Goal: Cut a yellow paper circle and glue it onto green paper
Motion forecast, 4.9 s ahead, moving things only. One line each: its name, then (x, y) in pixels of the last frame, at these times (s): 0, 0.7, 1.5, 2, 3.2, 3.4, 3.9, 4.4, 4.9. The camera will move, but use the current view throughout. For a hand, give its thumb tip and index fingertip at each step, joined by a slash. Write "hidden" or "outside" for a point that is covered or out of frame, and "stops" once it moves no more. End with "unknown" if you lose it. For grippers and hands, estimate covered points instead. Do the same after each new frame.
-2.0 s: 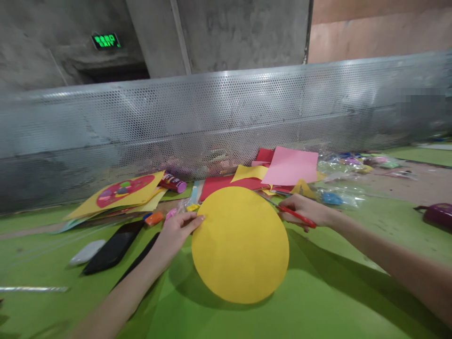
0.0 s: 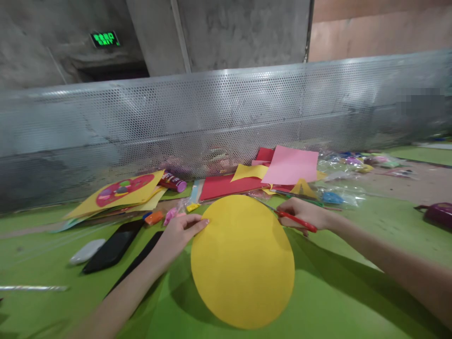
yellow paper circle: (242, 261) (242, 262) (212, 191) (233, 259) (232, 271) (231, 272) (231, 272) (230, 273) (228, 276)
red-handled scissors: (290, 217) (288, 216) (289, 192) (289, 209) (283, 230) stops
left hand: (210, 221)/(212, 225) (211, 221)/(211, 227) (187, 204)/(187, 201) (207, 215)/(209, 220) (214, 225)/(216, 231) (214, 224)/(216, 231) (214, 225)/(214, 233) stops
right hand: (280, 222)/(291, 224) (279, 221)/(293, 223) (276, 195)/(281, 200) (273, 208)/(285, 213) (279, 235)/(285, 235) (278, 236)/(285, 235) (279, 236)/(285, 235) (281, 237)/(286, 236) (282, 236)/(287, 235)

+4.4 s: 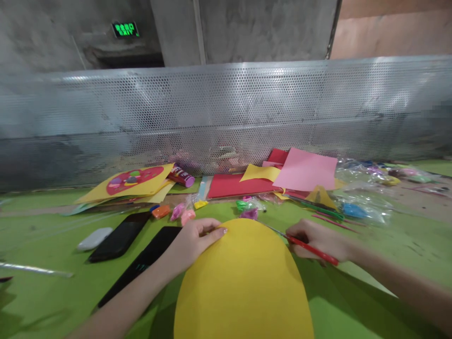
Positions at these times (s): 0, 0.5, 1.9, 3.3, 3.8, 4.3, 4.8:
yellow paper circle: (243, 286) (241, 289) (240, 296) (241, 300) (241, 299) (239, 292) (239, 294)
red-handled scissors: (301, 244) (301, 244) (300, 249) (302, 253) (301, 249) (300, 243) (300, 245)
left hand: (227, 230)/(225, 240) (226, 230)/(226, 239) (230, 236)/(227, 244) (232, 240)/(231, 247) (232, 243)/(229, 245) (226, 235)/(207, 243) (227, 236)/(206, 243)

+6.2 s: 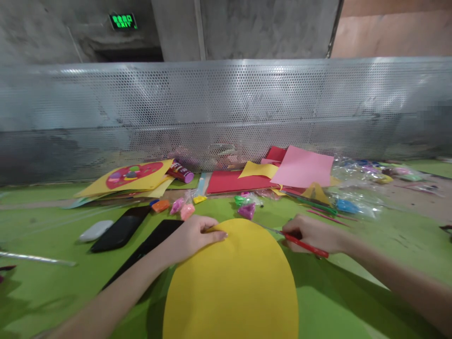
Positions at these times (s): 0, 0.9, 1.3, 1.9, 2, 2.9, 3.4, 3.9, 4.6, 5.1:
yellow paper circle: (232, 285) (232, 289) (231, 289) (230, 294) (230, 295) (234, 296) (235, 297) (237, 299) (235, 300) (233, 301)
red-handled scissors: (295, 241) (293, 246) (293, 246) (291, 250) (291, 250) (299, 247) (296, 249) (294, 251) stops
left hand: (228, 235)/(212, 242) (230, 239)/(212, 246) (231, 241)/(210, 243) (233, 244)/(209, 244) (233, 245)/(209, 245) (233, 243)/(213, 248) (234, 245)/(214, 251) (235, 248)/(214, 251) stops
right hand: (294, 243)/(301, 245) (292, 248)/(300, 247) (292, 248)/(299, 250) (292, 250)/(299, 251) (292, 251)/(299, 251) (292, 251)/(306, 250) (291, 253)/(302, 252) (292, 255)/(300, 253) stops

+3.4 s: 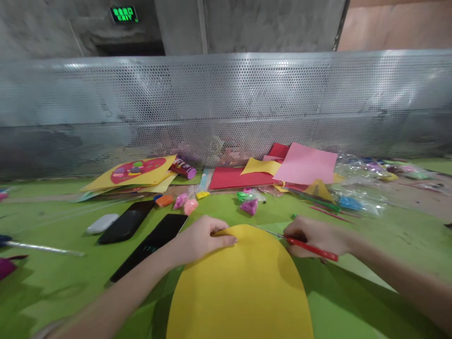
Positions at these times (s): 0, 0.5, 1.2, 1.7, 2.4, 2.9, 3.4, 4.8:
yellow paper circle: (239, 288) (241, 290) (239, 291) (237, 292) (235, 293) (235, 294) (236, 296) (235, 301)
red-handled scissors: (299, 244) (297, 246) (295, 247) (296, 248) (296, 250) (296, 250) (294, 251) (291, 255)
left hand: (238, 239)/(218, 244) (239, 242)/(218, 244) (240, 243)/(216, 243) (241, 243)/(217, 244) (241, 246)/(220, 250) (242, 247)/(222, 253) (242, 248)/(224, 256) (245, 259)/(232, 267)
right hand: (294, 248)/(305, 247) (294, 250)/(303, 248) (296, 250)/(304, 249) (297, 252)/(304, 249) (296, 253)/(305, 250) (296, 254)/(305, 251) (294, 254)/(304, 252) (293, 259)/(303, 256)

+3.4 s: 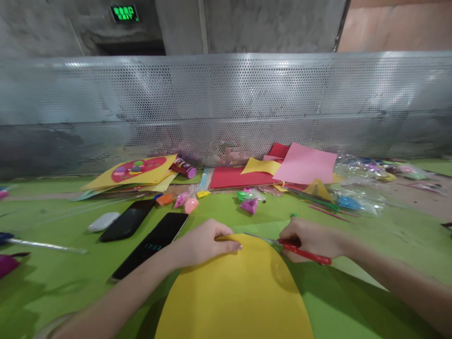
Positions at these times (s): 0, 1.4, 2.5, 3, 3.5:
yellow paper circle: (236, 292) (235, 297) (229, 293) (154, 256) (181, 208)
red-handled scissors: (293, 249) (290, 253) (314, 236) (351, 212) (373, 231)
left hand: (243, 246)/(225, 253) (245, 256)/(233, 264) (232, 247)/(229, 254) (204, 194)/(203, 209) (197, 193)/(197, 193)
right hand: (293, 252)/(303, 250) (292, 257)/(302, 254) (301, 240)/(314, 239) (337, 208)/(347, 211) (377, 214)/(373, 222)

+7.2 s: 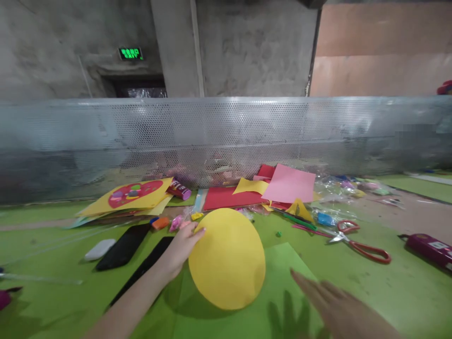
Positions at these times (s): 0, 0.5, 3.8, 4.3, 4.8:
yellow paper circle: (227, 258) (236, 228) (236, 226) (231, 243) (233, 256)
red-handled scissors: (352, 242) (352, 242) hidden (277, 211) (283, 241)
left hand: (209, 228)/(210, 224) (213, 231)/(214, 225) (213, 229)/(211, 232) (208, 225)/(207, 230) (209, 227)/(209, 235)
right hand: (295, 292)/(287, 251) (261, 216)/(259, 217) unknown

